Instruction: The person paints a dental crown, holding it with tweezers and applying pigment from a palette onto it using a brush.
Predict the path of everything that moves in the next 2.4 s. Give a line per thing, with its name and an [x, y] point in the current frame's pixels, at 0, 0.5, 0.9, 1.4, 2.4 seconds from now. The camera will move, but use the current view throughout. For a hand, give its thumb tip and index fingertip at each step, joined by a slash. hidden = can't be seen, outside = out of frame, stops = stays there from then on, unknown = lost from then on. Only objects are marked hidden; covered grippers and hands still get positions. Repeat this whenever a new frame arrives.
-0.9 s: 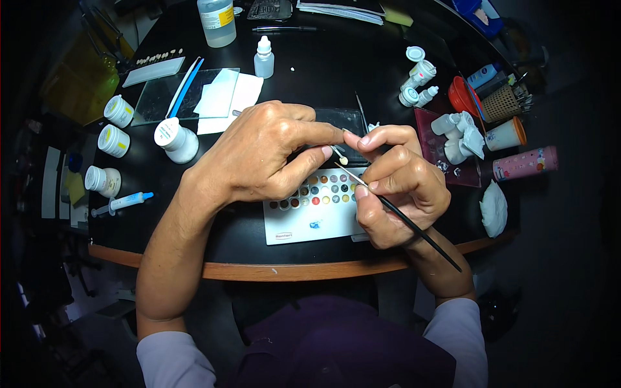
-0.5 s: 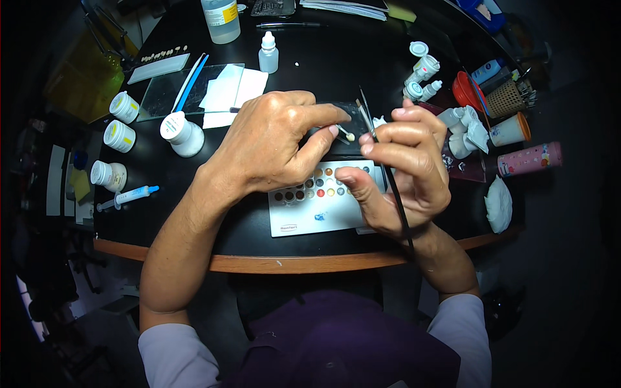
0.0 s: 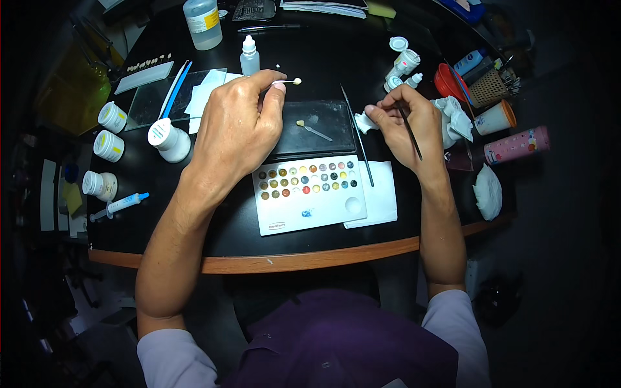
black-handled paint brush: [408, 128] [395, 132] [398, 138] [396, 155] [393, 154]
tweezers holding a dental crown: [285, 81] [287, 85] [288, 85] [285, 85] [272, 98]
thin dark metallic brush: [358, 135] [358, 135] [358, 135] [360, 136] [363, 122]
left hand: [276, 86]/[274, 81] [277, 87]/[277, 84] [277, 88]/[278, 85] [271, 92]/[272, 86] [253, 120]/[252, 100]
right hand: [373, 105]/[385, 105] [369, 118]/[375, 112] [375, 117]/[384, 111] [373, 145]/[380, 134] [370, 139]/[380, 125]

